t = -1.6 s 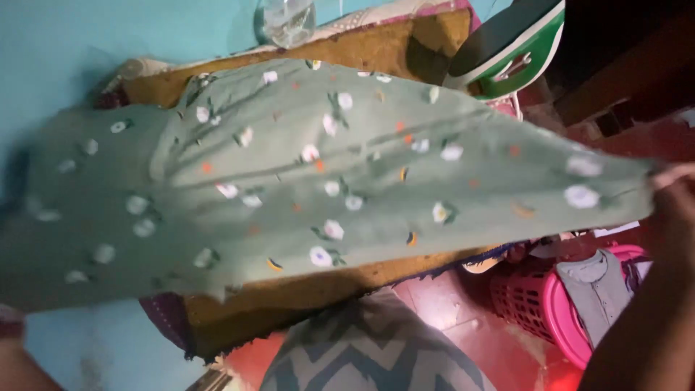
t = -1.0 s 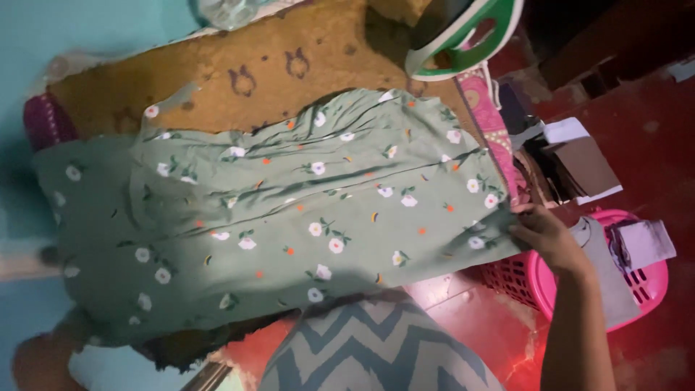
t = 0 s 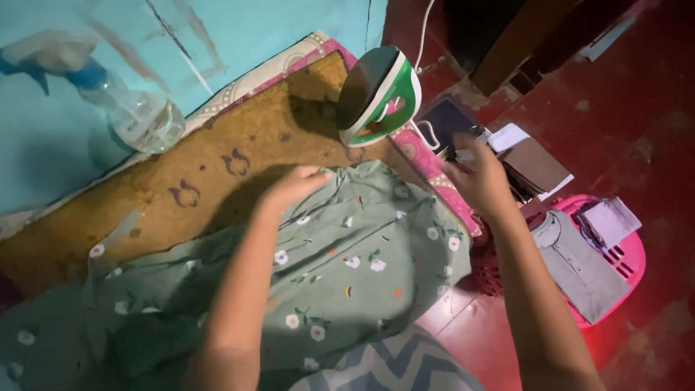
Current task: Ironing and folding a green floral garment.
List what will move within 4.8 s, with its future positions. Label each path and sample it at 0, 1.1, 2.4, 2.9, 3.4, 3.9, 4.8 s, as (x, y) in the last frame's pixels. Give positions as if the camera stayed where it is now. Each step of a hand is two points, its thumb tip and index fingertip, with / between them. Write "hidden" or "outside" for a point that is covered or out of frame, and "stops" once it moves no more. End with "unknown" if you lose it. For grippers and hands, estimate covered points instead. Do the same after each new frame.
green floral garment: (277, 285) (300, 253) (278, 277) (232, 258) (233, 258) (237, 266) (245, 273)
left hand: (328, 175)/(326, 185) (340, 156)/(338, 143) (231, 223)/(201, 191) (123, 189)/(111, 190) (352, 281)/(345, 267) (396, 287)/(397, 282) (400, 244)/(397, 237)
right hand: (443, 168)/(459, 147) (464, 208)/(475, 190) (376, 222)/(369, 208) (294, 144)/(291, 132) (454, 223)/(468, 208) (457, 218)/(468, 198) (386, 180)/(395, 163)

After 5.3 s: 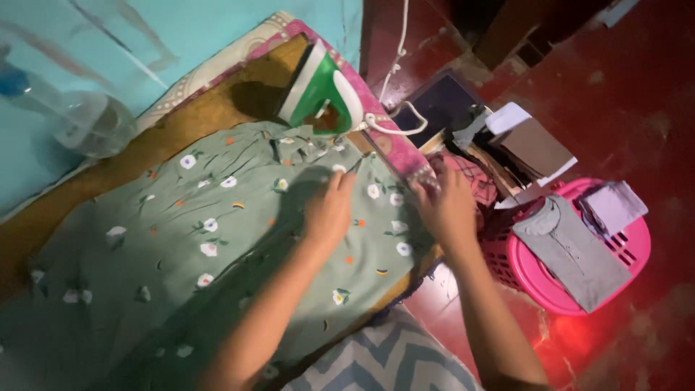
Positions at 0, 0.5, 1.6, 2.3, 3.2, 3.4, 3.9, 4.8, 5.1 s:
green floral garment: (201, 266) (220, 251) (183, 281) (181, 257) (195, 266) (195, 266) (209, 290) (133, 348) (141, 324)
green and white iron: (321, 92) (321, 92) (317, 102) (376, 257) (392, 213) (348, 258) (280, 318) (263, 297) (263, 297)
left hand: (348, 193)/(352, 181) (372, 172)/(362, 157) (303, 271)/(292, 244) (270, 92)/(261, 90) (258, 275)/(248, 254) (247, 346)/(229, 322) outside outside outside
right hand: (409, 183)/(432, 162) (428, 226)/(444, 212) (329, 127)/(355, 93) (361, 268)/(380, 248) (375, 213)/(392, 184) (336, 279)/(345, 236) (252, 350)/(260, 297) outside outside

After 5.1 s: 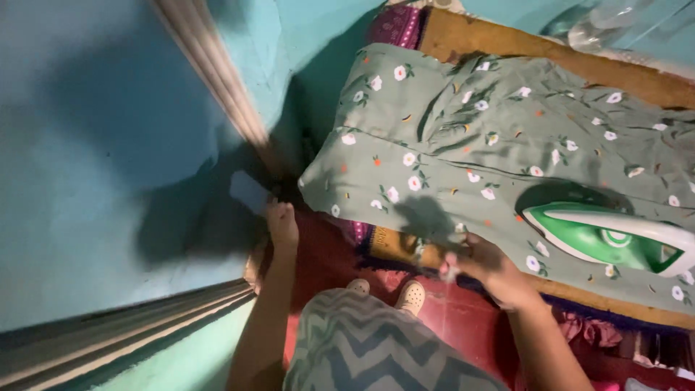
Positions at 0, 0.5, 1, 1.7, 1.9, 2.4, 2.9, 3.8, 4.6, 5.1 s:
green floral garment: (500, 157) (504, 162) (517, 174) (507, 175) (502, 174) (495, 166) (518, 170) (513, 178) stops
green and white iron: (610, 237) (610, 237) (610, 237) (614, 252) (632, 262) outside outside (561, 255) (522, 247) (499, 244)
left hand: (291, 205)/(290, 203) (275, 164)/(280, 167) (421, 196)/(419, 185) (468, 231)/(458, 226) (482, 235)/(473, 231) (536, 220)/(535, 212) (579, 237)/(587, 231) (397, 207)/(398, 179) (402, 183)/(407, 158) (403, 183)/(406, 157)
right hand: (452, 255)/(445, 246) (552, 248)/(541, 215) (587, 200)/(581, 193) (603, 236)/(609, 234) (625, 261)/(633, 255) outside outside (542, 260)/(560, 249) (506, 250)/(530, 243) (482, 251)/(509, 243)

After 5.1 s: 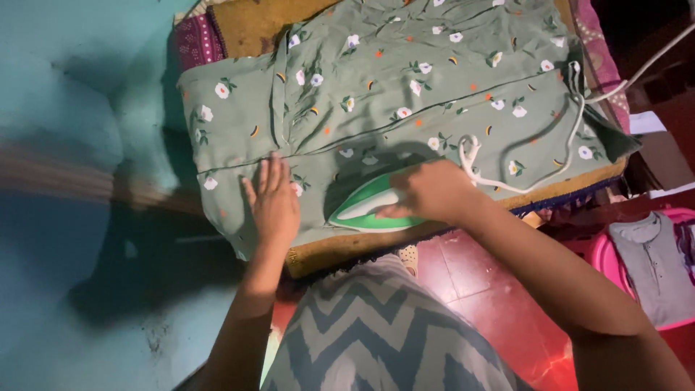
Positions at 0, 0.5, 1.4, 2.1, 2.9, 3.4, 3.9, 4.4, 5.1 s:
green floral garment: (391, 114) (391, 114) (391, 114) (391, 114) (420, 104) (453, 102) (431, 114) (432, 113) (442, 118)
green and white iron: (391, 202) (449, 179) (580, 150) (565, 29) (602, 78) (578, 30) (550, 42) (524, 29) (472, 59)
left hand: (297, 186)/(286, 161) (327, 176)/(316, 147) (411, 183)/(399, 145) (443, 133)/(428, 102) outside outside (416, 27)/(411, 12) (418, 10)/(414, 1) (323, 73)/(310, 48)
right hand: (381, 217)/(407, 191) (433, 172)/(468, 161) (585, 153)/(598, 126) (560, 24)/(587, 12) (595, 87)/(613, 71) (571, 35)/(592, 27) (547, 42)/(568, 27) (518, 37)/(545, 26) (463, 61)/(482, 43)

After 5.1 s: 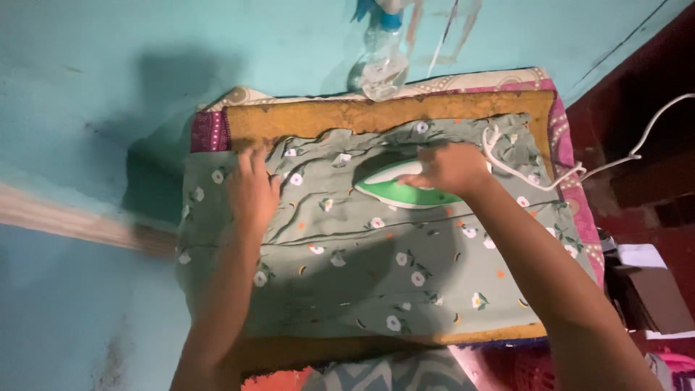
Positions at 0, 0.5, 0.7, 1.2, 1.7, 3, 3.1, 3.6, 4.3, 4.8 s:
green floral garment: (380, 234) (386, 230) (366, 228) (366, 228) (366, 228) (366, 228) (366, 228) (366, 228) (380, 225) (355, 235)
green and white iron: (413, 185) (427, 193) (480, 183) (541, 252) (547, 244) (358, 303) (345, 312) (339, 311) (423, 277) (417, 273)
left hand: (280, 174)/(271, 152) (298, 159)/(291, 150) (389, 219)/(388, 203) (394, 241)/(395, 217) (395, 279)/(390, 241) (240, 313)/(235, 287) (244, 308)/(239, 284) (251, 291)/(235, 264) (248, 119)/(248, 111) (264, 273)/(292, 254)
right hand: (400, 188)/(427, 170) (417, 191)/(442, 174) (474, 183)/(496, 167) (541, 266)/(563, 236) (542, 224)/(574, 235) (346, 329)/(369, 298) (332, 335)/(358, 304) (325, 328)/(350, 300) (418, 289)/(437, 263) (416, 287)/(432, 259)

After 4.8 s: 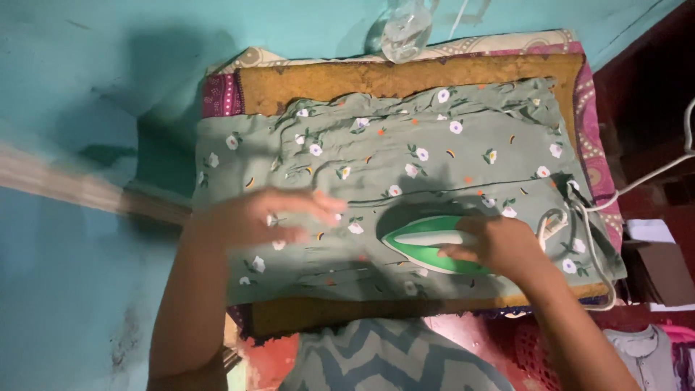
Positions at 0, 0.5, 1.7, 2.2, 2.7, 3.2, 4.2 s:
green and white iron: (445, 243) (409, 180) (396, 149) (453, 165) (643, 144) (578, 207) outside
left hand: (304, 233)/(330, 216) (280, 128)/(273, 107) (288, 114)/(277, 109) (376, 194)/(373, 176) (395, 192)/(385, 162) (390, 195)/(382, 166) (304, 240)/(295, 230)
right hand: (445, 256)/(460, 230) (394, 190)/(417, 168) (381, 156)/(405, 140) (446, 163)/(469, 147) (643, 143)/(682, 143) (574, 199)/(601, 198) (694, 131)/outside

